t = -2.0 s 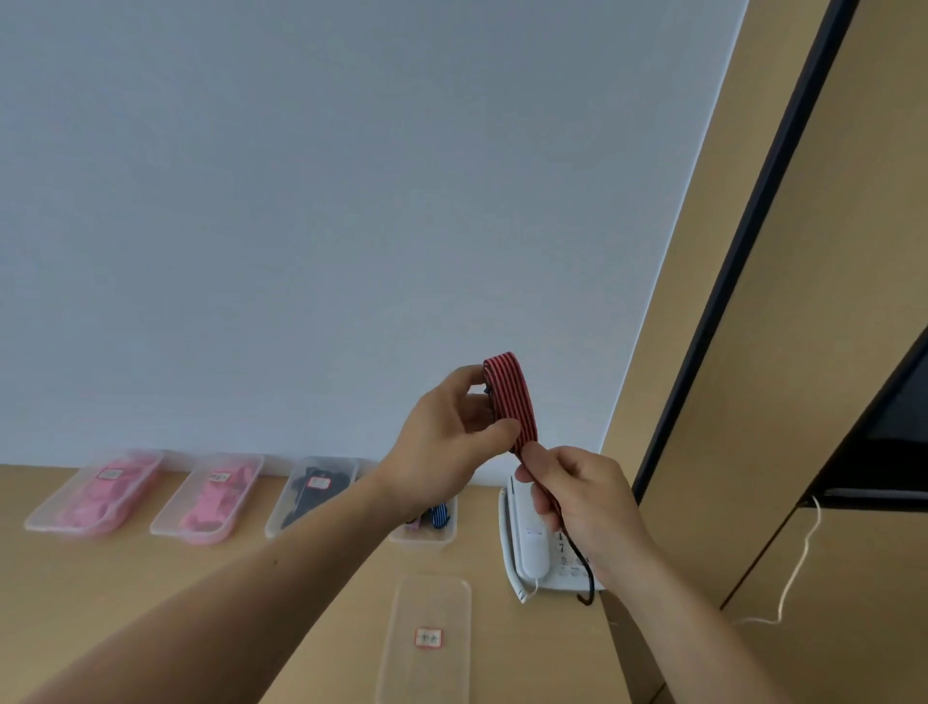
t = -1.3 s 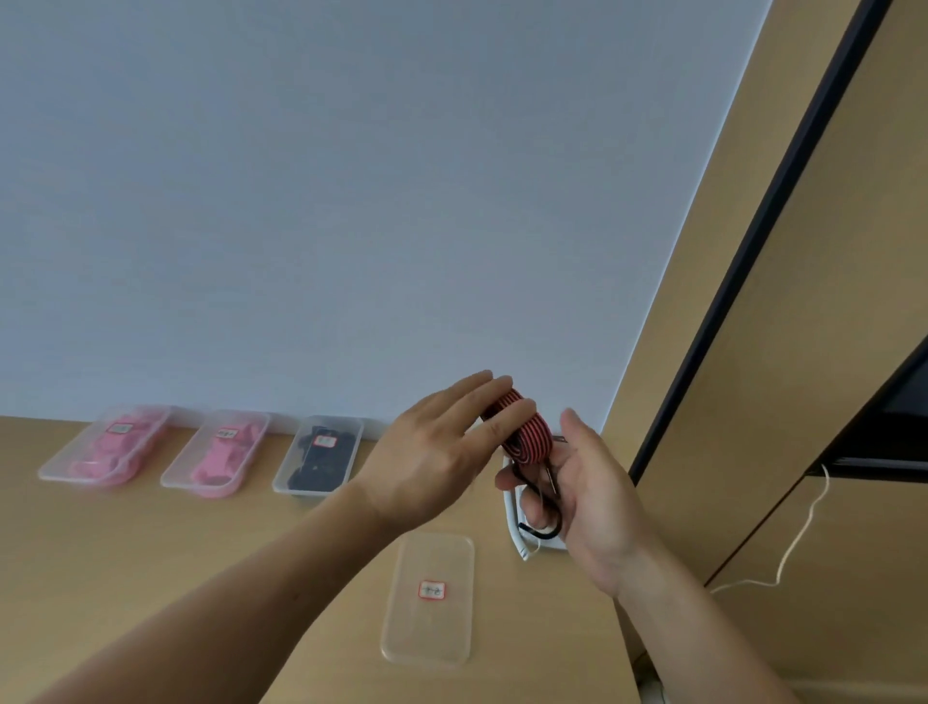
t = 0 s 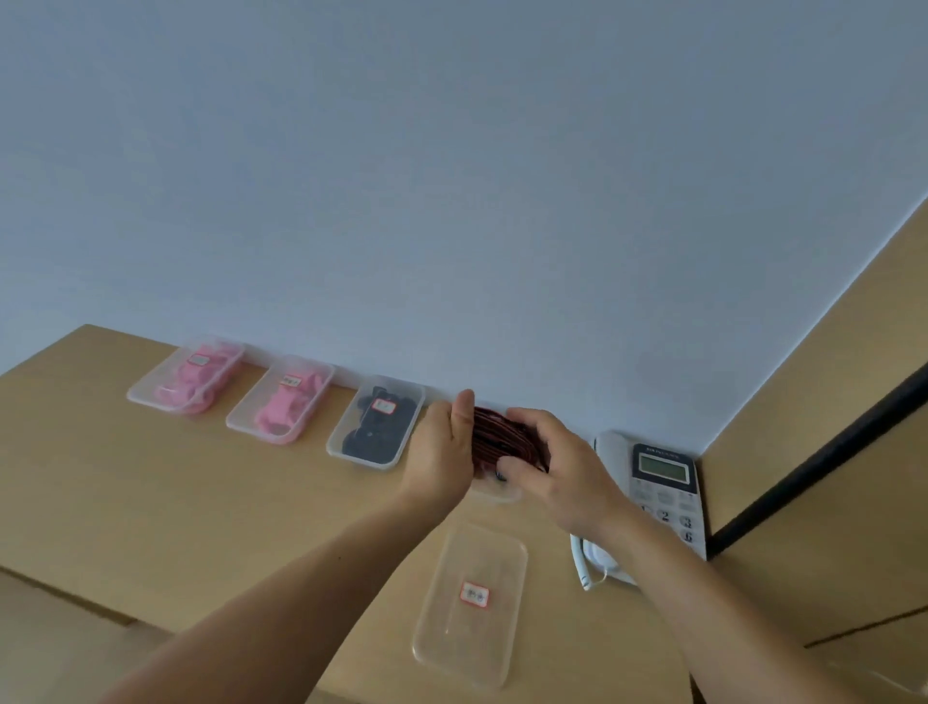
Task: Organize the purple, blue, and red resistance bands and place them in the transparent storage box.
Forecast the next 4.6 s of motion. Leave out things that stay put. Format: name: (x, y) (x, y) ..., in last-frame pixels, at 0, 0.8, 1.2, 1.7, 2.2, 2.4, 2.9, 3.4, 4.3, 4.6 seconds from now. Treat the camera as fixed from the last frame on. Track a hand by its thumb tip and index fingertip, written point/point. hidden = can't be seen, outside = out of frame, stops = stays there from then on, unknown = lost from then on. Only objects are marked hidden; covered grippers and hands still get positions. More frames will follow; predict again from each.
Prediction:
red striped resistance band: (506, 440) (477, 436) (485, 468) (481, 478) (490, 478) (491, 477) (495, 478) stops
left hand: (460, 389)/(479, 436) (448, 408)/(463, 431) (464, 450)/(468, 439) (488, 488)/(467, 460) (474, 463)/(473, 457) (473, 469)/(477, 453) (479, 468)/(495, 447) (477, 466)/(490, 449) (485, 460)/(489, 457) (482, 465)/(494, 444)
right hand: (501, 463)/(502, 416) (487, 440)/(473, 415) (488, 461)/(477, 449) (490, 476)/(489, 461) (501, 471)/(484, 449) (506, 467)/(511, 456) (522, 458)/(515, 455) (524, 457)/(529, 452) (513, 433)/(515, 437) (517, 454)/(510, 433)

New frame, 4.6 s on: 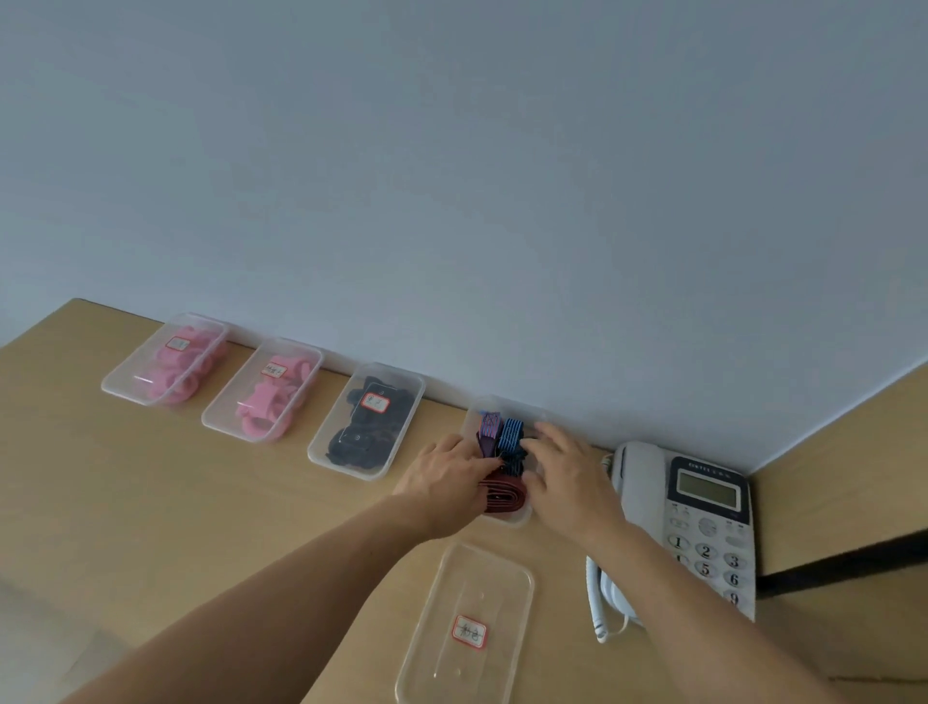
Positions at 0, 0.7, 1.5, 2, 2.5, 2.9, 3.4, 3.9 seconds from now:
transparent box lid with label: (468, 633) (471, 635) (473, 567) (493, 460) (499, 458) (500, 464) stops
left hand: (484, 481)/(501, 453) (431, 597)/(432, 580) (433, 509)/(429, 537) (452, 420)/(448, 444) (463, 421)/(463, 439) (462, 425)/(464, 434) (473, 412)/(481, 401) (515, 452)/(510, 406)
right hand: (528, 469)/(520, 441) (462, 623)/(526, 634) (503, 561)/(509, 548) (536, 432)/(545, 459) (542, 430)/(544, 445) (544, 438)/(548, 466) (540, 441)/(545, 456) (537, 438)/(542, 417)

